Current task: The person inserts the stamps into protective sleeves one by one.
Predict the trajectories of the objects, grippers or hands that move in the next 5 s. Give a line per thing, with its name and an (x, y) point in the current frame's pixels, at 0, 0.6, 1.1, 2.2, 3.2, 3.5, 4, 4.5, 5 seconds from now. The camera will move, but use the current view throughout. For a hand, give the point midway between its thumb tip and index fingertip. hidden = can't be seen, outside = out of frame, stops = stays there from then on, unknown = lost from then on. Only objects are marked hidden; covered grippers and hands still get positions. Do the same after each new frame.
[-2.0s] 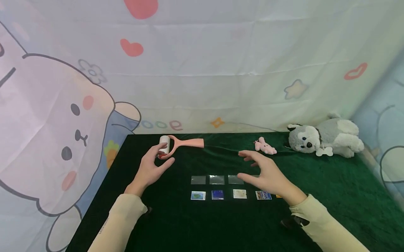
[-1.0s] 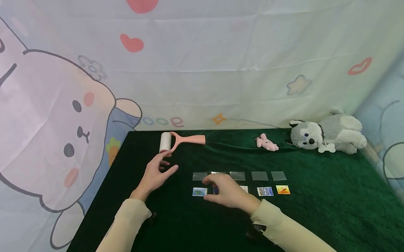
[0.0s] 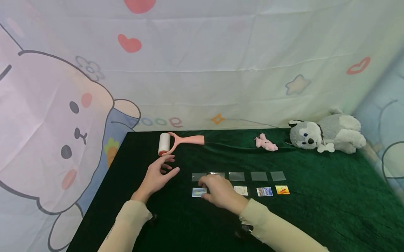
light blue stamp: (199, 192) (201, 188) (209, 186) (223, 181) (224, 179) (225, 177) (224, 174) (221, 169) (222, 170)
left hand: (177, 160) (181, 161) (189, 166) (200, 171) (199, 172) (200, 172) (202, 171) stops
right hand: (198, 187) (202, 186) (209, 182) (222, 176) (225, 173) (225, 172) (224, 169) stops

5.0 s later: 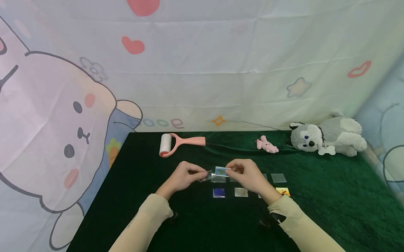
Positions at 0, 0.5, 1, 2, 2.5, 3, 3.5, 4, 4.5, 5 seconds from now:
light blue stamp: (222, 172) (221, 173) (221, 173) (221, 176) (219, 176) (218, 175) (217, 175) (214, 173) (212, 174) (211, 173)
left hand: (205, 172) (206, 171) (206, 171) (208, 170) (210, 170) (214, 174) (214, 174) stops

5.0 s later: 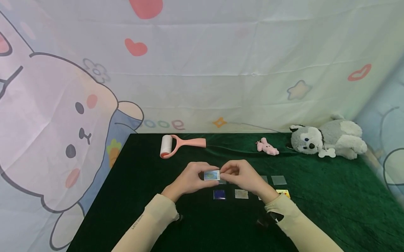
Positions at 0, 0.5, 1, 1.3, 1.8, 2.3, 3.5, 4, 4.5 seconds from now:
light blue stamp: (211, 175) (211, 175) (211, 175) (209, 174) (201, 176) (198, 177) (197, 178) (198, 182) (199, 182)
clear plastic sleeve: (211, 175) (211, 175) (211, 175) (209, 174) (201, 176) (198, 177) (197, 178) (198, 182) (199, 182)
left hand: (217, 173) (217, 174) (215, 174) (213, 172) (204, 174) (202, 175) (198, 175) stops
right hand: (218, 171) (217, 172) (217, 173) (217, 172) (222, 173) (224, 174) (226, 176) stops

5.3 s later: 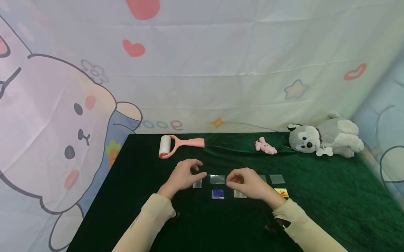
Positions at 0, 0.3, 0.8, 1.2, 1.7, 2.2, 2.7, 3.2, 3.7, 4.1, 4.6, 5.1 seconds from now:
dark blue stamp: (218, 194) (218, 194) (218, 194) (218, 194) (218, 194) (219, 192) (226, 180) (231, 171) stops
left hand: (203, 166) (206, 163) (207, 163) (207, 164) (207, 164) (207, 163) (209, 164) (212, 166) (215, 172) stops
right hand: (224, 180) (218, 185) (214, 190) (215, 190) (215, 190) (215, 189) (221, 178) (225, 170) (229, 170) stops

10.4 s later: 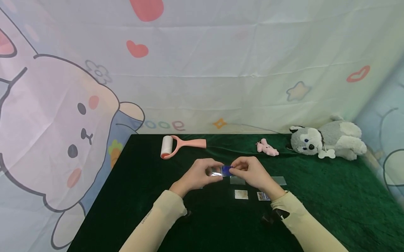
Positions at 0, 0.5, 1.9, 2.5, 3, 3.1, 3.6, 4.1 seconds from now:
clear plastic sleeve: (217, 171) (218, 172) (220, 172) (220, 173) (222, 174) (222, 173) (225, 174) (221, 172)

